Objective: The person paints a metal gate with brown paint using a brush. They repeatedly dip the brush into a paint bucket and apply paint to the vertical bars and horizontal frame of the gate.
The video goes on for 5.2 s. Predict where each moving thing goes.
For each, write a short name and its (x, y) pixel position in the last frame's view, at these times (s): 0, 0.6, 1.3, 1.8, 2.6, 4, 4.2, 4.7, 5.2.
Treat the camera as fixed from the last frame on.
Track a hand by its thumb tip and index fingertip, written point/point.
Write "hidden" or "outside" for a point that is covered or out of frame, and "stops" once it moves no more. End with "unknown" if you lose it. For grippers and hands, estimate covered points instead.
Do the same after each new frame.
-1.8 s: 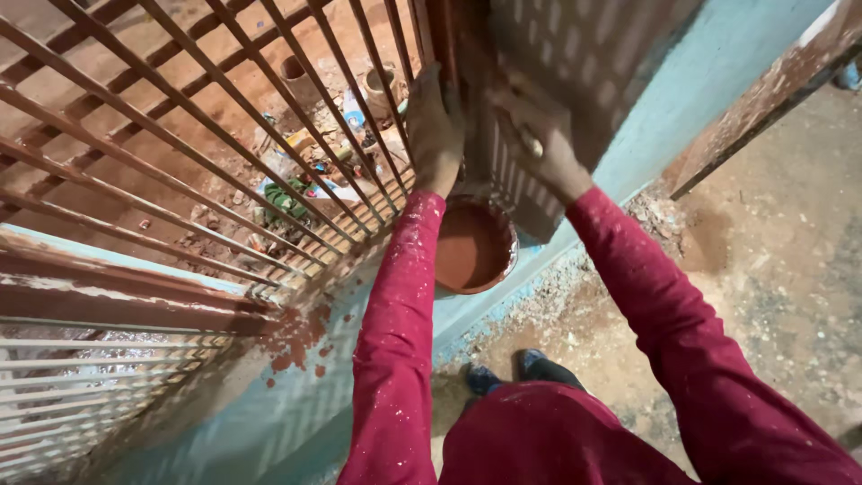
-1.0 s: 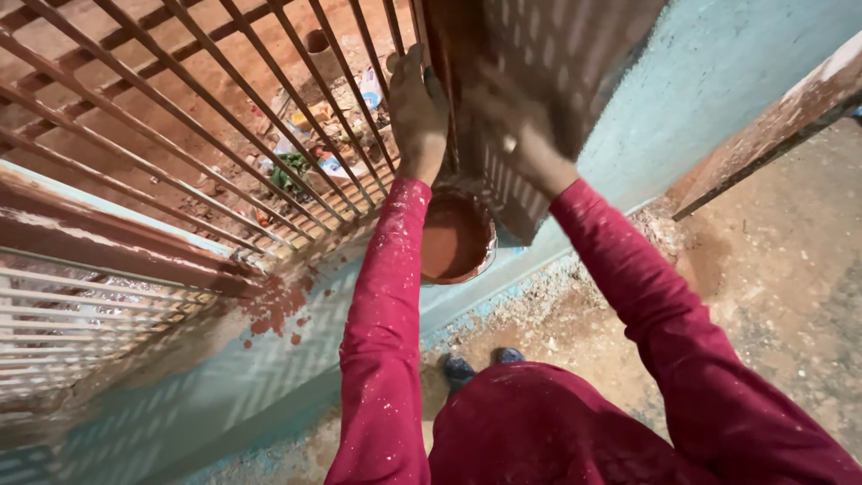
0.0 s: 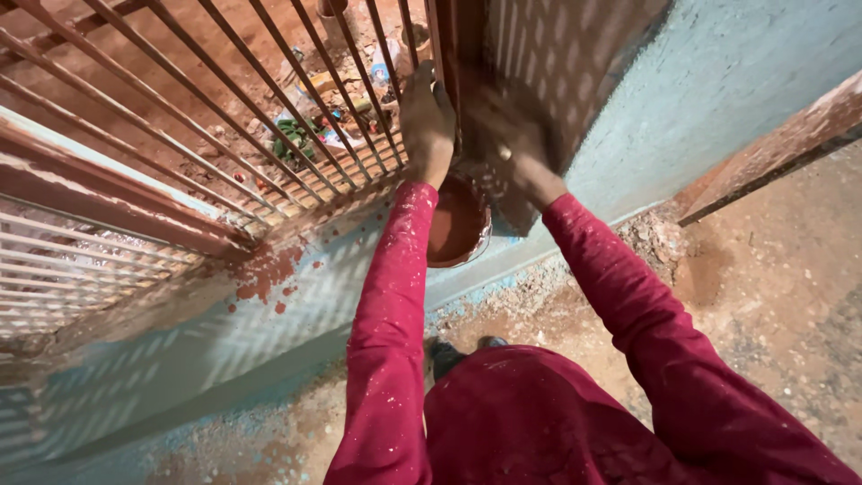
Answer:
wooden-handled paint brush: (485, 127) (474, 151) (481, 175) (480, 180) (469, 157) (459, 239) (466, 264) (515, 103) (519, 38)
left hand: (437, 87)/(430, 63) (442, 122)/(437, 99) (456, 146)/(442, 123) (453, 151)/(442, 129) (447, 158)/(437, 135) (417, 176)/(408, 161) (418, 175)/(410, 158) (429, 97)/(422, 72) outside
right hand: (480, 161)/(479, 119) (472, 165)/(464, 143) (491, 188)/(475, 165) (488, 188)/(477, 169) (475, 176)/(468, 158) (476, 261)/(464, 249) (482, 279)/(467, 269) (518, 117)/(502, 103) (519, 45)/(512, 42)

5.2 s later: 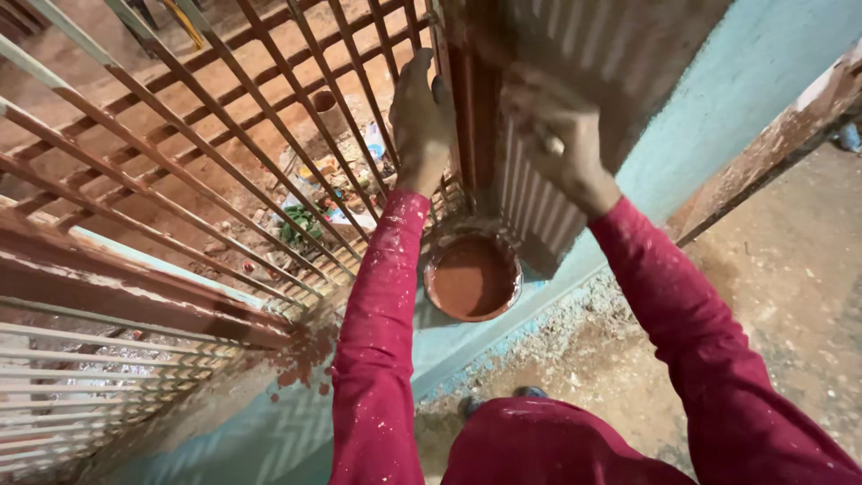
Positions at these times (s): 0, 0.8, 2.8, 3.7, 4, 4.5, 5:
wooden-handled paint brush: (523, 113) (505, 104) hidden (480, 113) (485, 77) (473, 37) outside
left hand: (440, 79)/(424, 49) (442, 70)/(430, 35) (428, 64)/(423, 19) (431, 58)/(425, 23) (419, 73)/(412, 27) (413, 75)/(404, 22) (388, 25)/outside
right hand: (524, 118)/(517, 117) (516, 115)/(503, 99) unknown

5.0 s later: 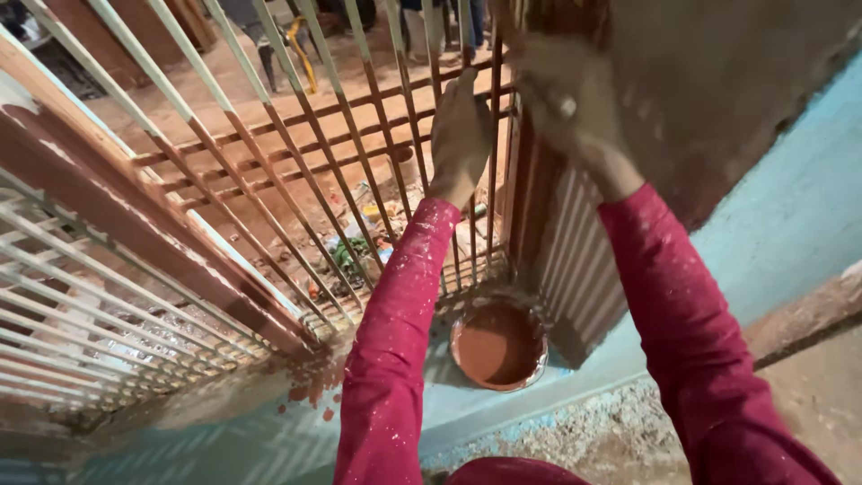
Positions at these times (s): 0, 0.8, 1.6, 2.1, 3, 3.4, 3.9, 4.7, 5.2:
wooden-handled paint brush: (536, 78) (515, 74) (516, 40) (523, 52) (534, 58) (471, 67) (481, 79) (475, 95) (483, 83)
left hand: (476, 109)/(469, 70) (451, 117)/(442, 77) (435, 129)/(427, 81) (431, 114)/(418, 70) (431, 110)/(418, 80) (412, 123)/(414, 73) (424, 130)/(415, 78) (409, 125)/(393, 74) (407, 117)/(390, 75)
right hand: (529, 79)/(525, 53) (505, 71)/(501, 54) (507, 45)/(502, 30) (512, 61)/(507, 45) (508, 44)/(497, 39) (469, 62)/(458, 53) (464, 70)/(455, 60) (469, 99)/(456, 86) (466, 80)/(453, 70)

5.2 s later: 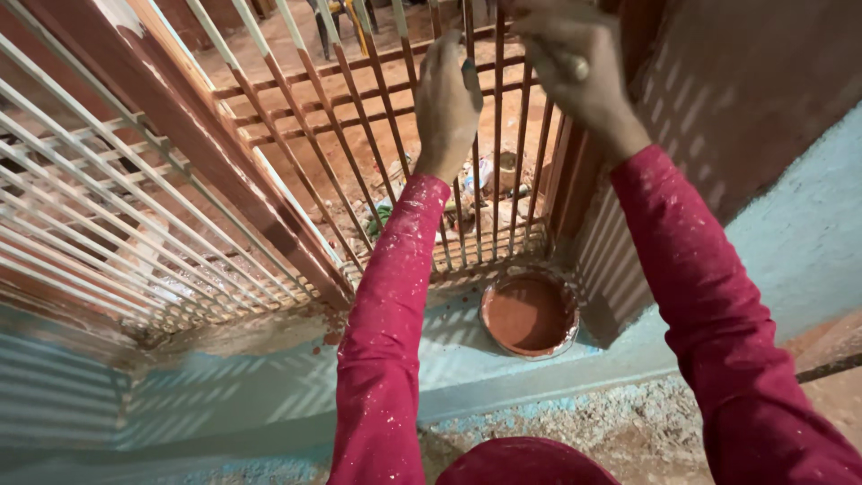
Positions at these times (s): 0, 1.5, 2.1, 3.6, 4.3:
wooden-handled paint brush: (545, 40) (514, 32) (493, 60) (468, 77) (489, 64)
left hand: (463, 77)/(450, 31) (444, 82)/(430, 29) (439, 75)/(425, 38) (419, 83)/(405, 51) (418, 99)/(407, 48)
right hand: (529, 37)/(517, 26) (516, 41)/(506, 29) (490, 62)/(487, 48) (446, 58)/(439, 42) (476, 50)/(464, 47)

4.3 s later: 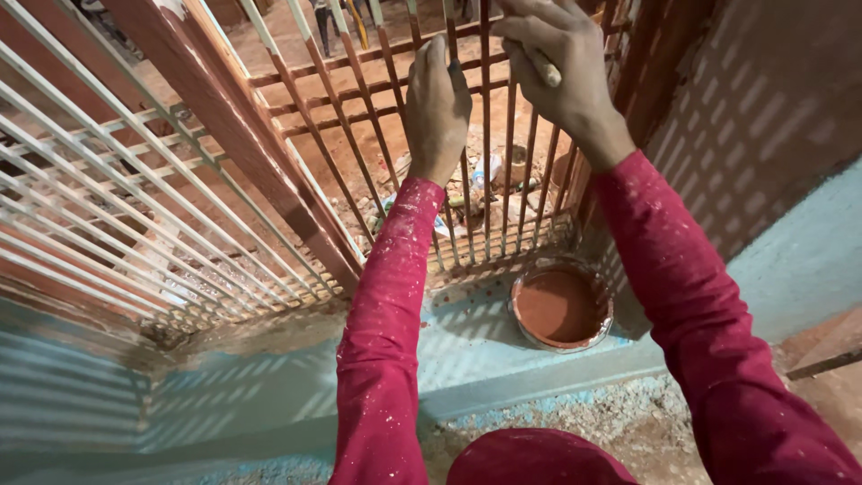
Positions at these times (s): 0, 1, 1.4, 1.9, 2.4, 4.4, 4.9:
wooden-handled paint brush: (528, 48) (517, 45) (502, 74) (533, 62) (480, 70) (480, 39) (483, 43)
left hand: (446, 88)/(436, 36) (436, 86)/(421, 47) (428, 77)/(415, 44) (427, 85)/(410, 50) (437, 78)/(423, 50) (432, 88)/(417, 56) (436, 95)/(422, 59)
right hand: (515, 33)/(503, 31) (490, 31)/(486, 15) (486, 63)/(481, 50) (518, 49)/(516, 36) (463, 57)/(453, 47) (471, 23)/(484, 55) (457, 14)/(477, 50)

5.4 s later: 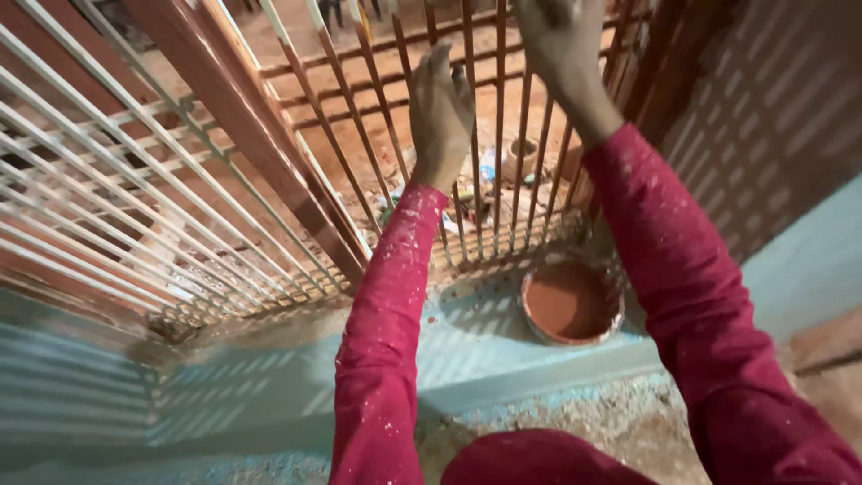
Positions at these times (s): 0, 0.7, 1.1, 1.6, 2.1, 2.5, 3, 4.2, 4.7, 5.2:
wooden-handled paint brush: (552, 8) (487, 90) (506, 94) (527, 103) (508, 127) (521, 127) (493, 147) (479, 152) (459, 158) (526, 222)
left hand: (455, 77)/(444, 37) (433, 97)/(413, 65) (432, 112)/(416, 90) (441, 113)/(424, 82) (432, 107)/(413, 80) (426, 122)/(416, 80) (429, 117)/(414, 84) (435, 120)/(421, 89) (411, 128)/(393, 98) (457, 189)/(443, 166)
right hand: outside (478, 99)/(469, 87) (498, 96)/(487, 89) (511, 99)/(502, 87) (503, 132)/(494, 128) (493, 107)/(487, 104) (482, 143)/(473, 131) (472, 151)/(460, 146) (452, 159)/(441, 152) (524, 226)/(526, 208)

